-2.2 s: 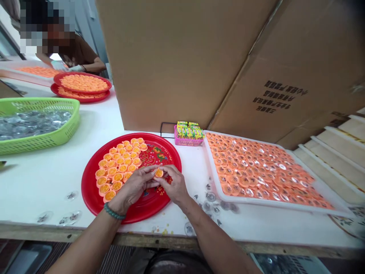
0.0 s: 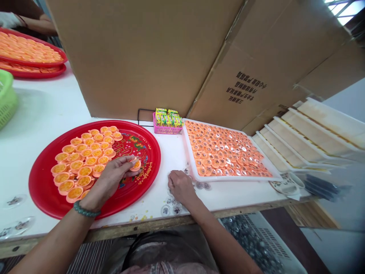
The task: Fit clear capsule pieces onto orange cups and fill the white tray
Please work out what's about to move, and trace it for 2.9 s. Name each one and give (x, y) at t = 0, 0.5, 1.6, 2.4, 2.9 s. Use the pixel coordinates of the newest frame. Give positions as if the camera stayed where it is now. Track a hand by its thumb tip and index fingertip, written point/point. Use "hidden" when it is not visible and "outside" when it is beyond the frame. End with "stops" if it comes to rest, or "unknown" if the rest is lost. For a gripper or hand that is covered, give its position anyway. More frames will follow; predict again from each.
clear capsule piece: (166, 178) (158, 171) (142, 164) (140, 164) (138, 164)
left hand: (138, 162)/(136, 159) (143, 165)/(143, 162) (145, 165)/(146, 158) (143, 165)/(145, 157) (142, 166)/(141, 159)
right hand: (172, 179)/(169, 180) (161, 171)/(159, 173) (144, 171)/(143, 158) (143, 169)/(140, 159) (142, 170)/(139, 160)

